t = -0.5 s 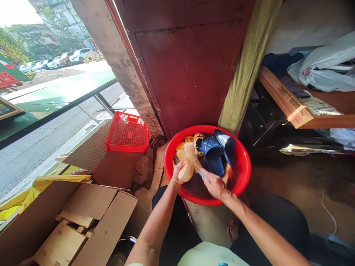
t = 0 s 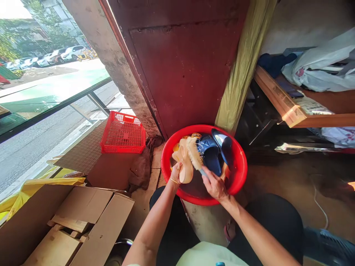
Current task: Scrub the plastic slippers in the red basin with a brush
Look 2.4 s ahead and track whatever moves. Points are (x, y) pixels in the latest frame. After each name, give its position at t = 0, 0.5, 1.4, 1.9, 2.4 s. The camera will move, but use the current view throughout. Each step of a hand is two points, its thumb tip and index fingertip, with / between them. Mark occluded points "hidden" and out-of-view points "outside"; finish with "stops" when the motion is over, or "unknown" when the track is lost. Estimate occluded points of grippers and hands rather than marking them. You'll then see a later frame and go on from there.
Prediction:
scrub brush with blue handle: (196, 159) (205, 154) (243, 144) (195, 159) (204, 151)
beige plastic slipper: (185, 160) (196, 160) (229, 159) stops
yellow plastic slipper: (175, 156) (175, 156) (186, 173) (194, 163) (189, 159)
left hand: (184, 160)/(190, 160) (194, 164)/(191, 155) (188, 167)/(184, 162) (191, 163)/(187, 158) (191, 159)/(186, 152)
right hand: (203, 178)/(199, 167) (206, 176)/(214, 160) (240, 158)/(246, 152) (208, 173)/(201, 163) (213, 169)/(209, 158)

